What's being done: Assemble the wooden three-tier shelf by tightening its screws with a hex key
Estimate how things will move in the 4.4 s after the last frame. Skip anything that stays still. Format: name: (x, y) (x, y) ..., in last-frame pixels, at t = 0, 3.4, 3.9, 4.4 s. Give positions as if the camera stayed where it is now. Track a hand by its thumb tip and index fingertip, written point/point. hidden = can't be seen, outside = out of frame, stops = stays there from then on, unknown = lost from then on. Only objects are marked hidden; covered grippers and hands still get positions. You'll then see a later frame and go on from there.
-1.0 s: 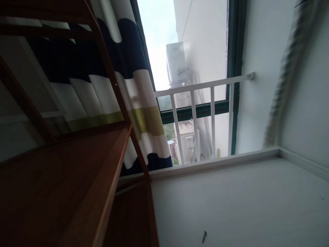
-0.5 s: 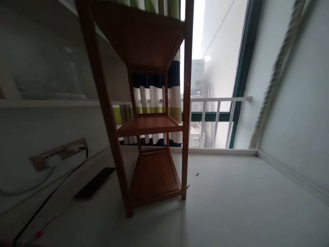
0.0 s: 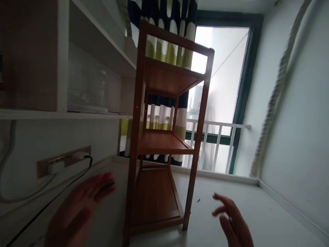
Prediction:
wooden three-tier shelf: (162, 141) hidden hidden (154, 141)
small dark screw: hidden hidden (200, 228) (193, 229)

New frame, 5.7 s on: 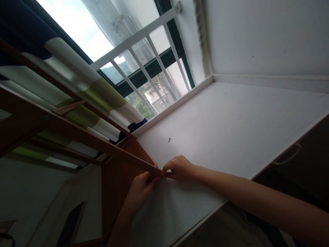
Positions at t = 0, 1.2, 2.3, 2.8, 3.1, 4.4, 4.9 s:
wooden three-tier shelf: (72, 130) (48, 133) (45, 130) (40, 138) (35, 148) (60, 142) (61, 141)
left hand: (160, 177)/(162, 169) (159, 175)/(163, 173) (158, 179)/(162, 173) (156, 181)/(162, 172) (156, 186)/(160, 172) (151, 190)/(157, 167) (152, 192)/(158, 167)

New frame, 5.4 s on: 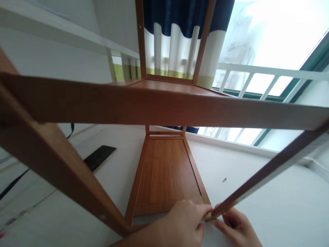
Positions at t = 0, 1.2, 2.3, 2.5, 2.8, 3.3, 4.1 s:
wooden three-tier shelf: (170, 99) (176, 98) (188, 105) (188, 105) (188, 105) (188, 101) (188, 100)
small dark screw: (225, 180) hidden hidden hidden outside outside (119, 246)
left hand: (204, 231)/(222, 222) (119, 237)/(117, 213) (115, 235)/(130, 212) (114, 234)/(128, 210) (110, 230)/(129, 221) (114, 242)/(127, 229) (121, 240)/(129, 227)
right hand: (213, 220)/(210, 214) (227, 181)/(229, 179) unknown

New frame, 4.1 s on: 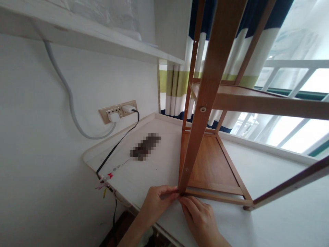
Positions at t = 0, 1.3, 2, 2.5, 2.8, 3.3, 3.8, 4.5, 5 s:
wooden three-tier shelf: (236, 98) (237, 98) (235, 95) (229, 96) (230, 96) (244, 98) (275, 99) (280, 97) (282, 96)
left hand: (178, 194)/(180, 190) (178, 196)/(184, 190) (178, 192)/(179, 186) (177, 194)/(180, 184) (174, 193)/(181, 183) (177, 193)/(187, 184) (192, 181)/(203, 181) (194, 178)/(205, 175) (192, 178)/(200, 170)
right hand: (184, 204)/(179, 203) (187, 197)/(187, 184) (233, 215)/(230, 211) (254, 205)/(248, 182) (251, 205)/(240, 186) (257, 217)/(246, 200) (269, 226)/(258, 207) (270, 221)/(259, 204) (270, 224)/(260, 204)

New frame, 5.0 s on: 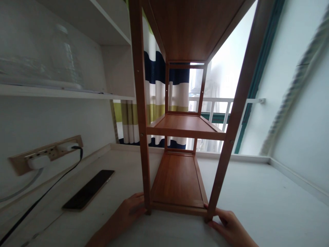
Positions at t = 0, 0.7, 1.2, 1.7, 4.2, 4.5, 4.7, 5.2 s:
metal hex key: hidden hidden hidden hidden hidden (148, 150) (142, 139) (139, 137)
left hand: (145, 209)/(153, 196) (146, 209)/(154, 203) (135, 192)/(139, 179) (126, 135)/(134, 126) (139, 138)/(145, 126) (138, 137)/(145, 127) (139, 137)/(146, 127) (138, 138)/(147, 129)
right hand: (210, 223)/(203, 208) (212, 219)/(205, 208) (220, 209)/(218, 188) unknown

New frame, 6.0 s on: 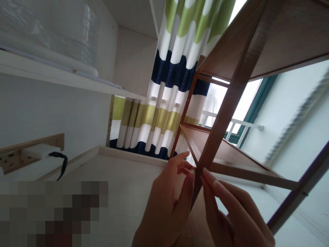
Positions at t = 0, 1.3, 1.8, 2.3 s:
left hand: (189, 177)/(190, 157) (184, 187)/(187, 191) (196, 225)/(196, 223) (194, 198)/(192, 210)
right hand: (205, 209)/(214, 187) (204, 199)/(200, 193) unknown

